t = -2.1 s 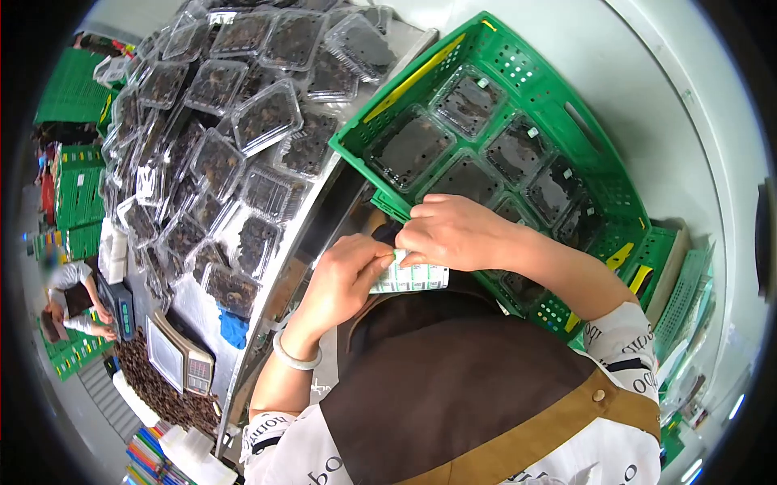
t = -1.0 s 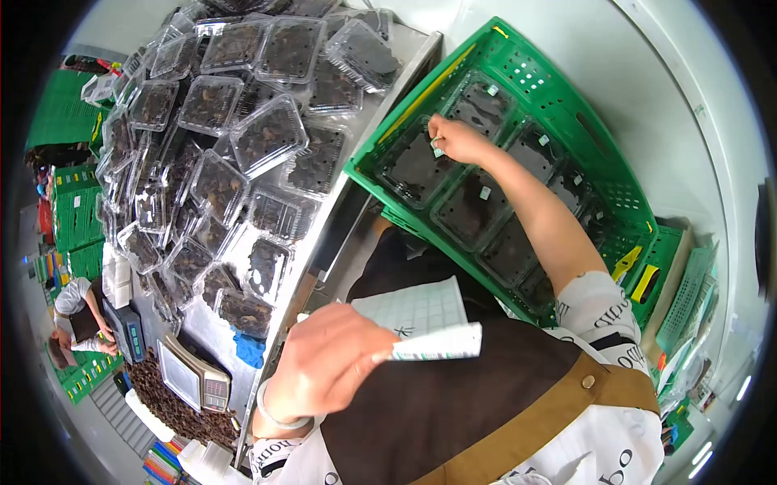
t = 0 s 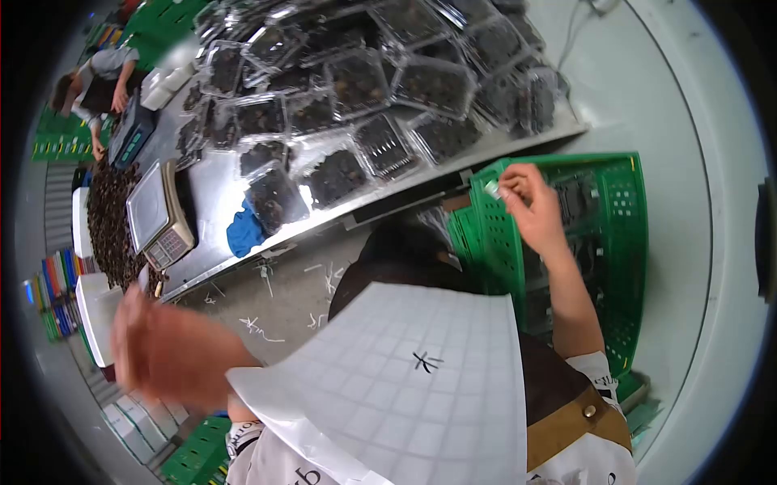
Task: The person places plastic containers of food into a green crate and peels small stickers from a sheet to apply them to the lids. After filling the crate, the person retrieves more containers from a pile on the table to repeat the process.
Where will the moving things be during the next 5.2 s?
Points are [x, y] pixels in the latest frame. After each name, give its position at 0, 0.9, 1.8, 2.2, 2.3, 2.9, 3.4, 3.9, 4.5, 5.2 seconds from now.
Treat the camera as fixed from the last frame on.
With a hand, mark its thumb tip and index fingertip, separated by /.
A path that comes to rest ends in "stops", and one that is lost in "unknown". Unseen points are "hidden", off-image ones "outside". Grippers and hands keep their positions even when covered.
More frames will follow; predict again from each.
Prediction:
clear food container: [277, 200] [277, 200] [277, 200] [270, 201] [270, 199] [243, 165] [243, 173] [223, 185] [214, 187] [475, 122]
clear food container: [334, 177] [334, 177] [334, 177] [334, 177] [334, 177] [331, 173] [299, 174] [250, 130] [252, 164] [556, 237]
clear food container: [263, 159] [263, 159] [263, 159] [263, 159] [263, 159] [263, 159] [249, 188] [227, 196] [229, 185] [497, 162]
clear food container: [259, 118] [259, 118] [259, 118] [259, 118] [259, 118] [259, 118] [259, 118] [248, 137] [241, 168] [548, 205]
small green and white sticker: [493, 189] [291, 177] [305, 175] [329, 157] [329, 157] [341, 155] [290, 165] [232, 138] [241, 146] [594, 223]
small green and white sticker: hidden [170, 166] [234, 180] [262, 183] [260, 179] [250, 155] [248, 164] [222, 174] [205, 173] [485, 83]
left hand: [156, 292]/[144, 269] [138, 184]/[149, 156] [233, 179]/[231, 169] [265, 199]/[254, 186] [267, 198]/[256, 186] [234, 156]/[240, 148] [231, 169]/[235, 149] [208, 183]/[209, 178] [200, 184]/[213, 182] [447, 103]/[459, 117]
right hand: [501, 190]/[503, 174] [258, 175]/[268, 158] [277, 168]/[283, 170] [259, 186]/[268, 185] [261, 184]/[273, 182] [340, 178]/[349, 186] [303, 175]/[319, 164] [246, 129]/[251, 97] [241, 162]/[261, 150] [572, 256]/[564, 227]

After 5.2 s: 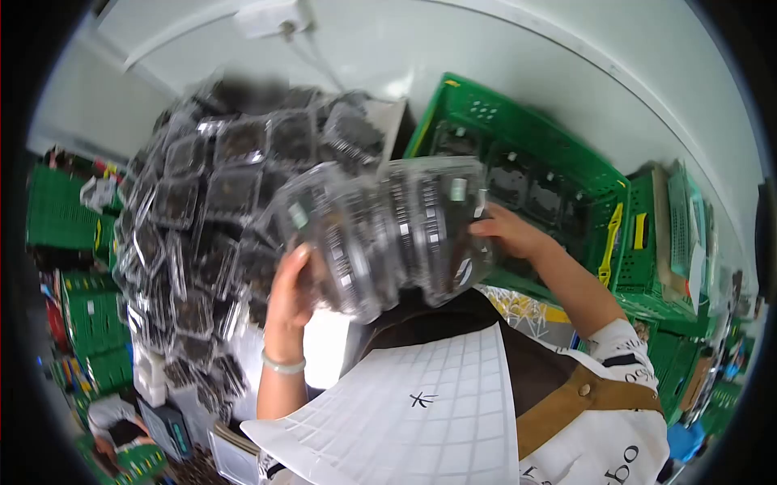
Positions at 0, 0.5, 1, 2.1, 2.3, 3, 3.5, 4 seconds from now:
clear food container: [322, 242] [469, 135] [548, 171] hidden hidden hidden hidden hidden
clear food container: [452, 224] [544, 163] [593, 189] hidden hidden hidden hidden hidden
clear food container: [362, 242] [467, 149] [457, 136] stops
clear food container: [413, 230] [524, 178] [500, 159] stops
clear food container: hidden hidden hidden [269, 274] [253, 336] [264, 376] [265, 373] [255, 376]
clear food container: hidden hidden hidden [316, 288] [314, 284] [314, 305] [242, 327] [255, 325]
clear food container: [258, 310] [258, 310] [258, 310] [258, 310] [258, 310] [258, 310] [258, 310] [259, 332]
clear food container: [219, 374] [219, 374] [219, 374] [219, 374] [219, 374] [274, 380] [274, 377] [265, 380]
small green and white sticker: [458, 189] [541, 148] hidden hidden hidden hidden hidden hidden
small green and white sticker: [297, 215] [472, 117] [555, 157] hidden hidden hidden hidden hidden
left hand: [296, 256]/[312, 250] [473, 129]/[445, 119] [554, 168]/[535, 158] [270, 286]/[266, 297] [250, 342]/[247, 349] [266, 389]/[258, 392] [267, 384]/[266, 395] [258, 387]/[252, 384]
right hand: [468, 232]/[450, 210] [553, 172]/[541, 172] [582, 184]/[575, 182] [316, 285]/[305, 263] [311, 293]/[299, 263] [307, 315]/[311, 291] [256, 349]/[236, 341] [246, 338]/[233, 309]

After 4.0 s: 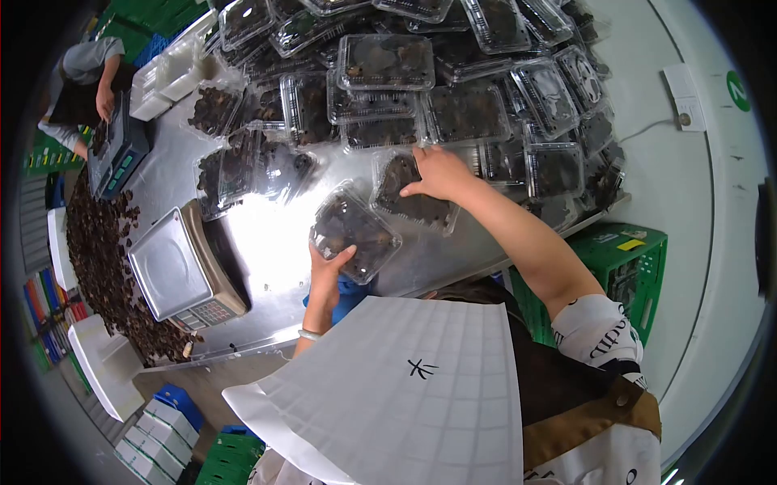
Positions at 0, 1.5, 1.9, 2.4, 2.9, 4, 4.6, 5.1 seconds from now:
sticker sheet: [403, 386] [403, 386] [403, 386] [403, 386] [650, 419] [639, 370] [630, 374] [626, 374]
clear food container: [356, 232] [617, 258] [600, 304] [597, 314] stops
clear food container: [416, 188] [637, 332] [594, 358] [595, 381] stops
clear food container: [413, 198] [638, 314] [595, 346] [600, 352] stops
clear food container: [353, 241] [613, 265] [596, 301] [596, 266] stops
left hand: [354, 249]/[327, 228] [643, 275]/[628, 248] [623, 315]/[613, 300] [614, 269]/[617, 249] [655, 329]/[646, 319] [642, 351]/[647, 345] [637, 349]/[635, 349] [634, 349]/[633, 348]
right hand: [405, 193]/[420, 150] [654, 342]/[645, 318] [605, 362]/[595, 354] [601, 384]/[607, 382] [637, 445]/[646, 436] [635, 386]/[641, 380] [630, 388]/[629, 386] [627, 386]/[622, 388]

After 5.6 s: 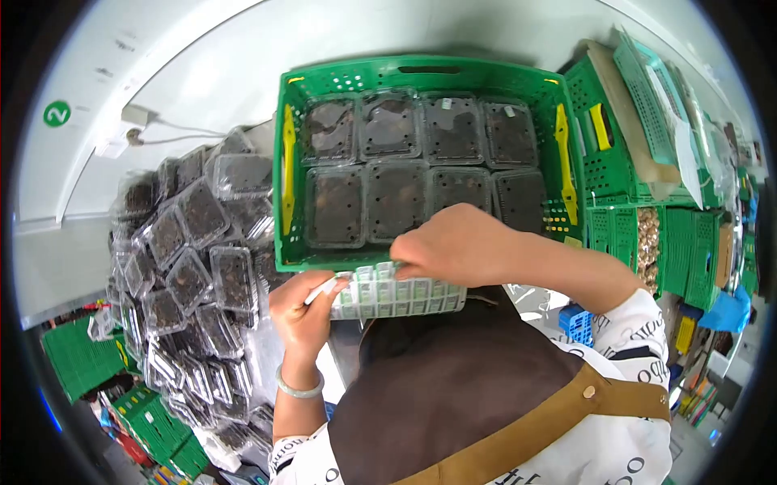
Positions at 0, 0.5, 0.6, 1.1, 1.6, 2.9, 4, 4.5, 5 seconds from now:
sticker sheet: [395, 293] [341, 284] [352, 287] [347, 296] [367, 302] [406, 306] [363, 428] stops
clear food container: hidden hidden hidden [231, 275] [231, 275] [231, 275] [209, 331] [219, 332] [268, 400]
clear food container: hidden hidden hidden hidden hidden hidden [240, 286] [253, 276] [283, 360]
clear food container: hidden hidden hidden hidden hidden hidden [290, 271] [290, 271] [305, 349]
left hand: [341, 280]/[332, 276] [295, 263]/[293, 264] [303, 265]/[300, 266] [297, 280]/[295, 284] [298, 296]/[298, 300] [291, 303]/[289, 307] [221, 336]/[227, 329] [230, 338]/[230, 333] [283, 405]/[284, 397]
right hand: [411, 282]/[412, 261] [518, 191]/[520, 180] [520, 193]/[523, 180] [464, 173]/[464, 153] [377, 176]/[371, 159] [341, 108]/[344, 98] [253, 276]/[250, 256] [251, 277]/[253, 248] [276, 350]/[261, 342]

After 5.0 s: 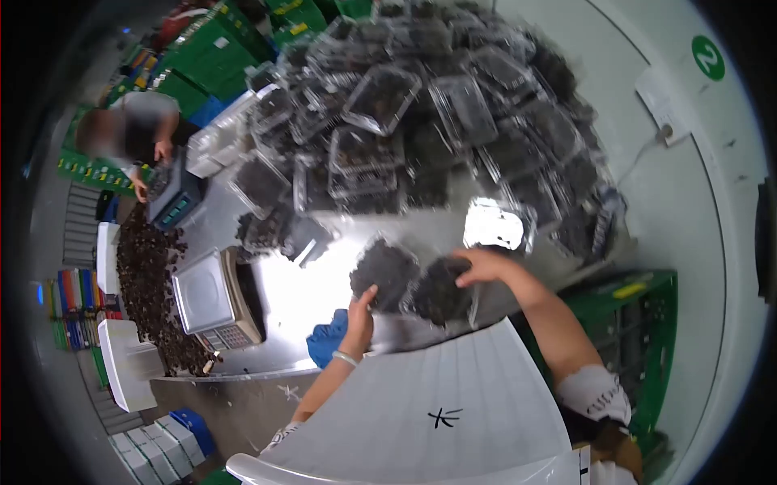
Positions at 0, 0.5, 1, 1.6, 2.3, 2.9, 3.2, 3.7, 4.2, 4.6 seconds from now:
clear food container: [385, 275] [370, 261] [364, 290] [398, 294] [487, 264] [641, 309] [646, 338] [636, 384] stops
clear food container: [442, 289] [441, 291] [442, 292] [455, 299] [585, 340] [653, 382] [643, 393] [634, 417] hidden hidden
clear food container: hidden [392, 288] [392, 288] [405, 304] [511, 272] [640, 318] [644, 305] stops
clear food container: [442, 299] [441, 300] [440, 301] [451, 307] [544, 311] [634, 369] [637, 348] stops
clear food container: hidden [308, 243] [308, 243] [308, 243] hidden hidden hidden hidden [389, 263] [344, 256]
clear food container: hidden hidden hidden hidden hidden hidden hidden hidden [333, 256] [346, 267]
clear food container: [498, 227] [498, 227] [498, 227] [498, 227] [498, 227] [498, 227] [498, 227] [498, 227] [498, 227] [469, 234]
left hand: [374, 290]/[373, 281] [379, 282]/[351, 250] [371, 276]/[352, 256] [392, 296]/[359, 271] [480, 274]/[491, 268] [657, 327]/[658, 301] [667, 358]/[662, 342] [643, 403]/[648, 393] [384, 267]/[361, 270] [340, 270]/[322, 264]
right hand: [461, 285]/[453, 256] [454, 294]/[467, 275] [452, 297]/[466, 272] [459, 303]/[464, 274] [595, 357]/[603, 314] [651, 395]/[644, 385] [645, 406]/[641, 400] [631, 428]/[638, 427] [598, 315]/[602, 299] [473, 246]/[483, 213]

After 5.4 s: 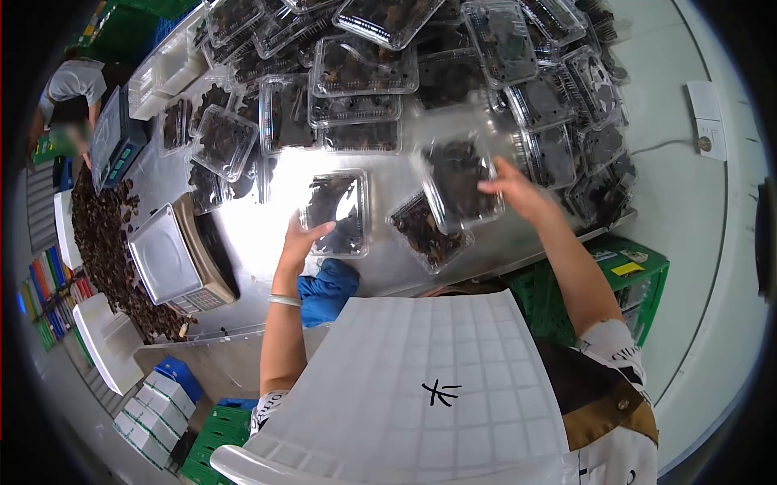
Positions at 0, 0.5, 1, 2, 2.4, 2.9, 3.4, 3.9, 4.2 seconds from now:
sticker sheet: [422, 390] [422, 390] [422, 390] [422, 390] [422, 390] [491, 336] [536, 318] [506, 314] [501, 317]
clear food container: [336, 212] [377, 259] [385, 233] [607, 349] [600, 358] stops
clear food container: [340, 222] [382, 269] [405, 232] [598, 337] [604, 317] stops
clear food container: [427, 230] [427, 230] [466, 243] [593, 387] stops
clear food container: [461, 182] [448, 253] [476, 236] [578, 394] [577, 410] [587, 415] stops
left hand: [332, 225]/[316, 207] [373, 277]/[354, 247] [378, 246]/[375, 225] [609, 352]/[609, 336] [614, 326]/[632, 302] [623, 441]/[654, 409] [636, 394]/[638, 388] [616, 408]/[610, 403] [615, 390]/[604, 389]
right hand: [478, 179]/[479, 166] [466, 251]/[468, 226] [488, 252]/[481, 215] [580, 404]/[575, 393] [579, 416]/[587, 414] [601, 449]/[613, 441] [615, 412]/[624, 407] [606, 421]/[615, 420] [600, 411]/[600, 409]

